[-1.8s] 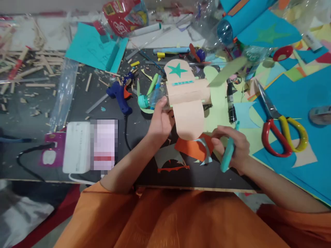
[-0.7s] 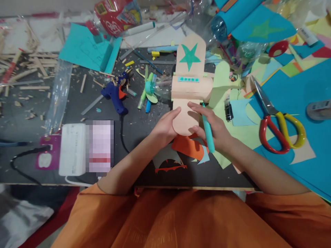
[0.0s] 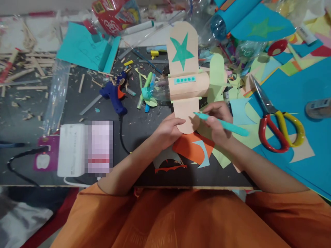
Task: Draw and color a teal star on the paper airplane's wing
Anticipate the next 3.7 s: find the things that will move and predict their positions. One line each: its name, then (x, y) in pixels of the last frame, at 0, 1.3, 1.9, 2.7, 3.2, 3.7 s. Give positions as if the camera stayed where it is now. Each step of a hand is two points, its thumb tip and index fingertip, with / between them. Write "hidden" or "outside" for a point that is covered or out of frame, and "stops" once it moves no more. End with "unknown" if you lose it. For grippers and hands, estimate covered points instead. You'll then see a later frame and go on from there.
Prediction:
teal marker: (222, 125) (204, 122) (213, 120) (228, 120) (225, 121) (221, 121)
left hand: (189, 120)/(192, 106) (186, 129)/(192, 110) (187, 128)/(193, 105) (186, 128)/(194, 108) (185, 128)/(194, 108) (184, 128)/(193, 115)
right hand: (205, 117)/(201, 115) (190, 118)/(188, 120) (199, 113)/(200, 121) (211, 109)/(208, 116) (204, 112)/(205, 115) (202, 113)/(203, 117)

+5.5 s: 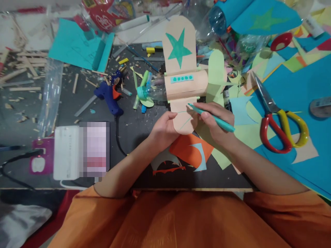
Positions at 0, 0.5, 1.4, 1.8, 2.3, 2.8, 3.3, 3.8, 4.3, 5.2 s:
teal marker: (212, 118) (207, 117) (207, 125) (205, 130) (210, 115) (210, 118) (216, 121) (216, 119) (198, 122) (213, 124)
left hand: (177, 114)/(189, 104) (175, 112)/(188, 104) (176, 111)/(188, 104) (176, 110)/(186, 102) (177, 110)/(188, 105) (176, 112)/(188, 107) (176, 111)/(188, 101) (172, 109)/(187, 100) (173, 107)/(186, 97) (176, 110)/(188, 103)
right hand: (199, 114)/(191, 109) (194, 115)/(189, 110) (191, 120)/(186, 123) (188, 128)/(186, 134) (198, 112)/(196, 111) (197, 113)/(197, 117) (204, 118)/(204, 127) (205, 114)/(201, 118) (187, 122)/(184, 122) (201, 118)/(202, 129)

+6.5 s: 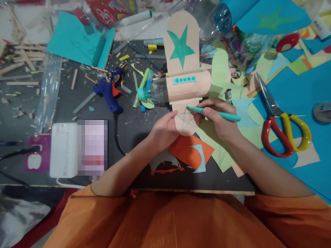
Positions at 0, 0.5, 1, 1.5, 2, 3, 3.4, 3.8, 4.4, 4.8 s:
left hand: (176, 111)/(191, 105) (177, 110)/(193, 107) (177, 111)/(193, 113) (177, 111)/(195, 108) stops
right hand: (197, 109)/(198, 110) (198, 110)/(197, 111) (198, 113)/(195, 116) (199, 110)/(197, 114) (200, 110)/(197, 112) (201, 110)/(199, 113) stops

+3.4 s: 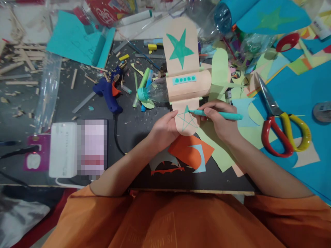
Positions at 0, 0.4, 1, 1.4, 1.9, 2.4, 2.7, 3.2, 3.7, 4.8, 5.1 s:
teal marker: (215, 114) (216, 115) (215, 116) (216, 115) (214, 115) (213, 114) (213, 114) (214, 120) (201, 126) (202, 128) (204, 126)
right hand: (202, 110)/(200, 113) (201, 111)/(199, 115) (202, 111)/(200, 116) (203, 111)/(199, 115) (200, 110)/(197, 114) (198, 109)/(197, 109) (199, 108)/(198, 111) (201, 114)/(193, 115) (187, 124)/(182, 121) stops

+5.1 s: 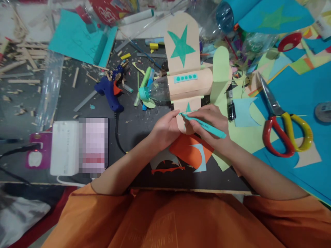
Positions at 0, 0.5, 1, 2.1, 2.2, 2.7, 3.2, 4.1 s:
right hand: (189, 121)/(185, 120) (190, 120)/(186, 119) (191, 120)/(186, 120) (192, 120)/(188, 120) (193, 119)/(189, 120) (193, 119)/(189, 121) (194, 118)/(190, 121) (195, 118)/(191, 123)

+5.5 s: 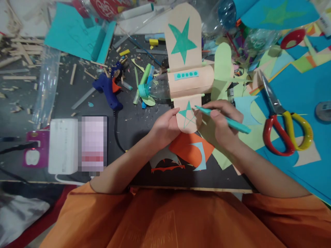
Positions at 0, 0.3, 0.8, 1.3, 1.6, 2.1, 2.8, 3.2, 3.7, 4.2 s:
teal marker: (222, 119) (226, 117) (213, 126) (210, 128) (210, 128) (209, 131) (212, 128) (211, 128) (210, 132) (213, 126)
left hand: (179, 108)/(193, 101) (180, 109)/(192, 102) (185, 127)/(190, 115) (183, 129)/(194, 113) (184, 130)/(193, 116) (183, 129)/(195, 112) stops
right hand: (209, 109)/(200, 110) (204, 108)/(201, 108) (193, 120)/(193, 120) (188, 124)/(191, 125) (189, 124)/(191, 125) (187, 127)/(190, 128) (190, 124)/(193, 128) (189, 124)/(191, 127) (187, 129)/(190, 133) (190, 122)/(193, 125)

